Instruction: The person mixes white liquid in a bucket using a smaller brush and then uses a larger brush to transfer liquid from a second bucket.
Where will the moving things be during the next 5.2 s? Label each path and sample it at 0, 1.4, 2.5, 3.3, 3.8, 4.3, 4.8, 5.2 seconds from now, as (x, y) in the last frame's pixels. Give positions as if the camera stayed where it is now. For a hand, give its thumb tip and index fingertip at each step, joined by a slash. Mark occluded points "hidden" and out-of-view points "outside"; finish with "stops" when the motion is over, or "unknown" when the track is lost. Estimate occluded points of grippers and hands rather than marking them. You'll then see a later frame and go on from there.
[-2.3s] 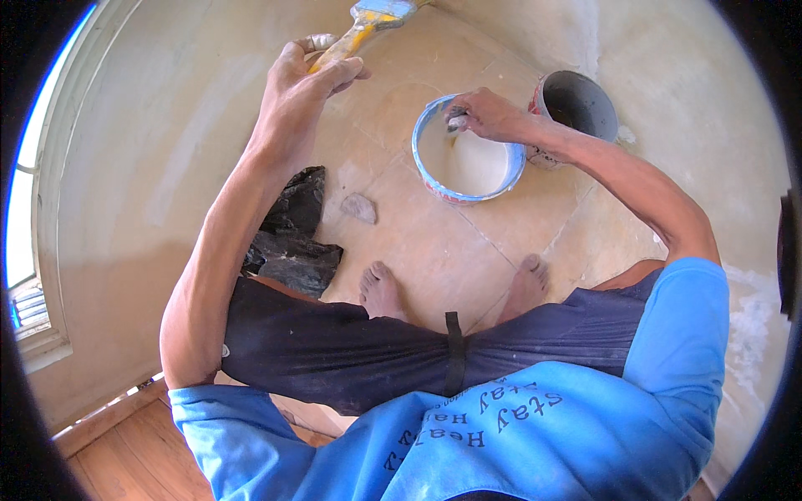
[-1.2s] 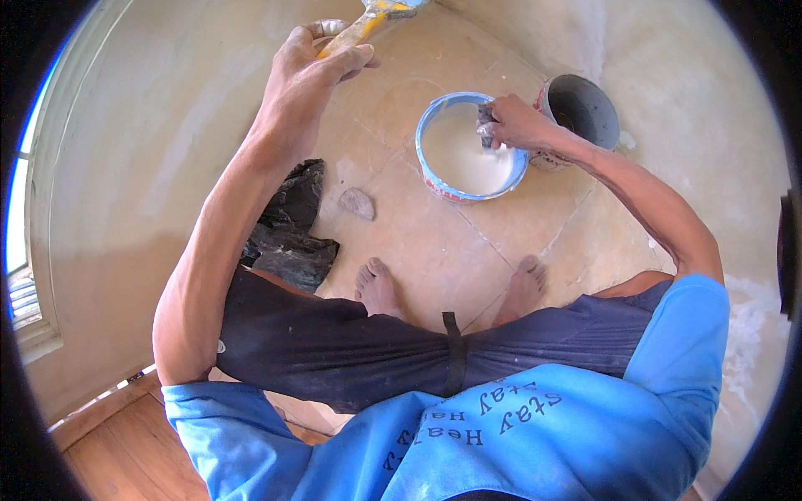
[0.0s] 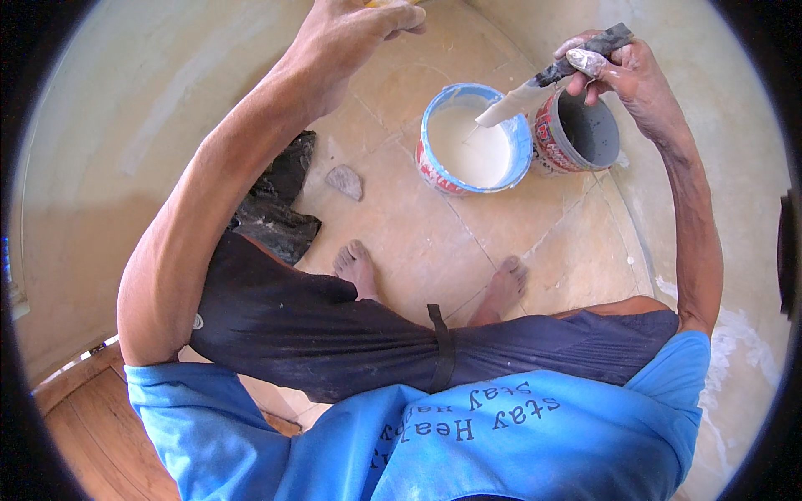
large yellow-handled paintbrush: (391, 3) outside outside outside (395, 1) outside outside outside
small dark-handled stirring brush: (549, 78) (479, 122) (495, 110) (511, 85) (514, 86) (481, 126) (485, 179) (485, 179)
left hand: (417, 15)/outside (411, 17)/outside (409, 14)/outside (412, 14)/outside (415, 14)/outside (415, 19)/(389, 4) (427, 21)/(406, 12) (422, 23)/(399, 11)
right hand: (582, 56)/(562, 54) (487, 124)/(473, 120) (518, 88)/(510, 97) (533, 61)/(524, 65) (532, 63)/(526, 66) (488, 129)/(473, 121) (537, 99)/(496, 105) (528, 106)/(498, 108)

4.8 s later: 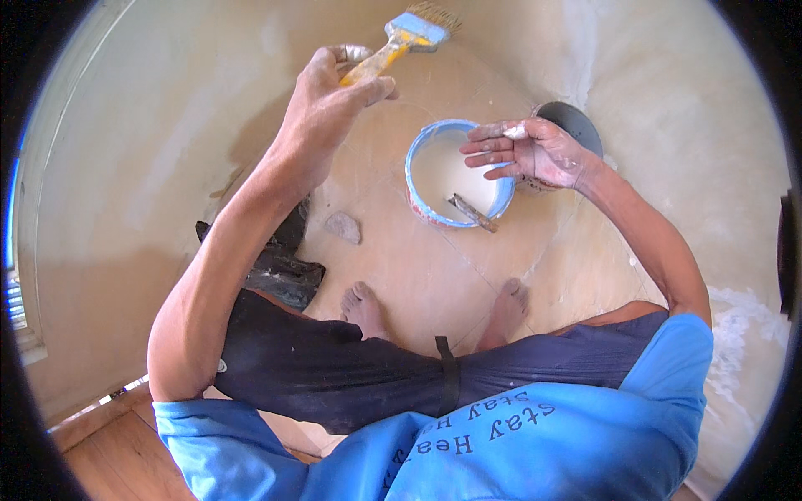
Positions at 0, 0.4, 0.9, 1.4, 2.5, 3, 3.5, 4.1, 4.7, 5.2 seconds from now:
large yellow-handled paintbrush: (396, 48) (394, 49) (368, 47) (368, 63) (370, 61) (385, 54) (369, 56) (367, 61) (378, 55) (375, 56)
left hand: (389, 77)/(372, 66) (385, 80)/(365, 66) (355, 80)/(342, 72) (348, 94)/(335, 86) (350, 95)/(337, 85) (353, 88)/(341, 78) (349, 87)/(337, 79) (349, 92)/(336, 82) (358, 85)/(344, 77) (356, 85)/(342, 78)
right hand: (508, 129)/(472, 140) (501, 137)/(474, 143) (564, 120)/(559, 122) (546, 141)/(543, 149) (537, 187)/(529, 174) (539, 196)/(533, 188) (526, 198)/(519, 187) (529, 176)/(520, 172) (539, 160)/(539, 169) (537, 165)/(535, 170)

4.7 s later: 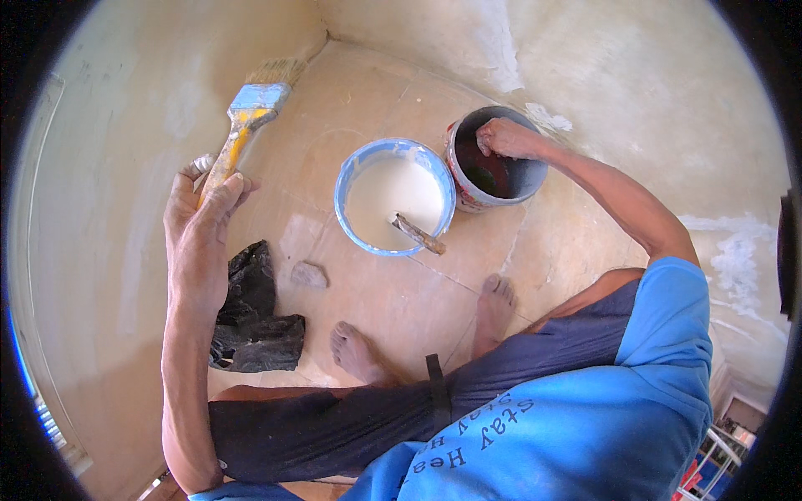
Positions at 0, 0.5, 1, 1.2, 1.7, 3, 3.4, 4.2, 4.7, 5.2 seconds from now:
large yellow-handled paintbrush: (244, 127) (242, 130) (242, 130) (242, 131) (249, 124) (269, 132) (280, 126) (328, 120) (313, 140) (313, 151)
left hand: (232, 175)/(225, 162) (229, 176)/(224, 164) (232, 177)/(224, 165) (240, 169)/(232, 156) (237, 171)/(232, 158) (266, 178)/(249, 158) (276, 180)/(257, 157) (310, 167)/(306, 147) (279, 182)/(292, 164) (284, 204)/(291, 177)
right hand: (485, 142)/(487, 151) (485, 147)/(484, 154) (482, 175)/(467, 164) (493, 172)/(480, 164) (501, 156)/(490, 155) (499, 150)/(495, 148) (497, 153)/(484, 141) (368, 60)/(376, 50) (378, 63)/(381, 80) (355, 61)/(363, 80)

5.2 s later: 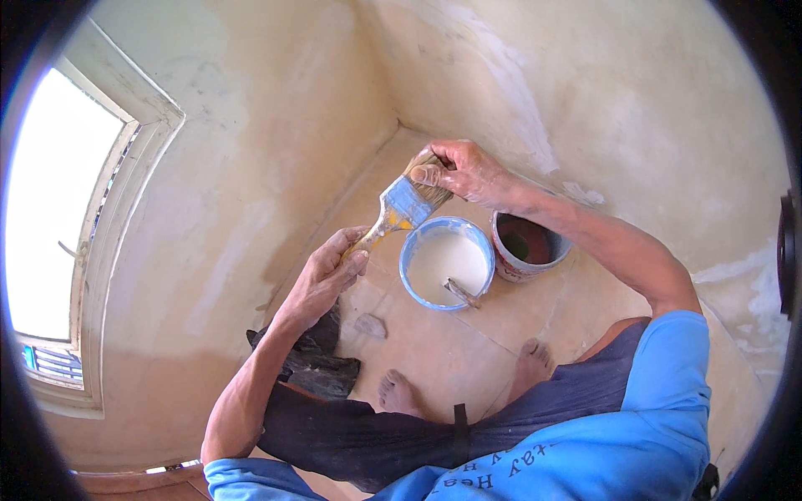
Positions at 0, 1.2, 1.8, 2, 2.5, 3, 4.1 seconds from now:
large yellow-handled paintbrush: (390, 220) (376, 223) (360, 222) (375, 230) (378, 241) (386, 238) (378, 240)
left hand: (367, 253)/(372, 237) (354, 253)/(368, 243) (331, 247)/(358, 245) (347, 250)/(373, 258) (360, 261)/(370, 273) (367, 268)/(362, 265) (359, 273)/(354, 256)
right hand: (419, 161)/(425, 173) (435, 141)/(422, 179) (440, 133)/(426, 144) (409, 181)/(404, 171) (441, 129)/(435, 155) (423, 162)/(424, 181) (432, 194)/(402, 177)

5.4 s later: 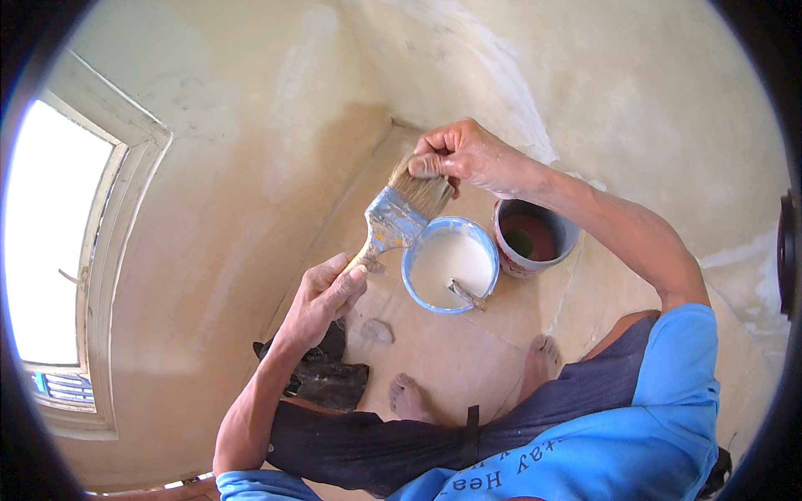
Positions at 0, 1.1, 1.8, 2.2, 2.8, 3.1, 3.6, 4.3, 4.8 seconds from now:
large yellow-handled paintbrush: (382, 237) (373, 230) (365, 227) (361, 228) (396, 170) (511, 181) (546, 208) (527, 213) (523, 215)
grey bucket with red label: (534, 234) (534, 234) (534, 234) (534, 234) (534, 234) (557, 242) (561, 259) stops
left hand: (360, 267)/(377, 272) (352, 257)/(375, 269) (349, 251)/(370, 263) (347, 250)/(367, 259) (437, 215)/(424, 210) (530, 217)/(510, 209) (555, 242)/(541, 233) (548, 247)/(536, 242) (542, 248)/(533, 244)
right hand: (408, 167)/(415, 178) (423, 174)/(434, 187) (516, 180)/(514, 186) (531, 217)/(537, 220) (545, 230)/(541, 217) (538, 234)/(531, 220) (546, 251)/(539, 245) (539, 261)/(537, 258) (537, 264)/(537, 261)

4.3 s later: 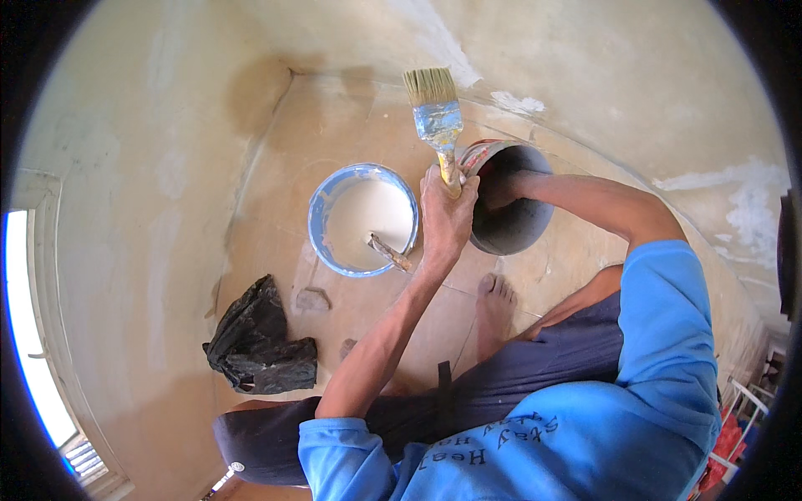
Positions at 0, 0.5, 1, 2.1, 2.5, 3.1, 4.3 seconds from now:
large yellow-handled paintbrush: (444, 145) (441, 148) (445, 149) (400, 88) (209, 195) (204, 222) (216, 231)
grey bucket with red label: (505, 197) (504, 195) (508, 200) (489, 181) stops
left hand: (475, 183)/(460, 178) (469, 184)/(458, 180) (470, 183)/(461, 180) (433, 139)/(422, 134) (280, 227)/(285, 218) (262, 258)/(258, 256) (270, 271)/(267, 267)
right hand: (476, 193)/(474, 189) (474, 197)/(474, 193) (474, 208)/(476, 206) (464, 169)/(484, 174) (463, 157)/(481, 167) (481, 165)/(476, 161) (486, 185)/(472, 175)

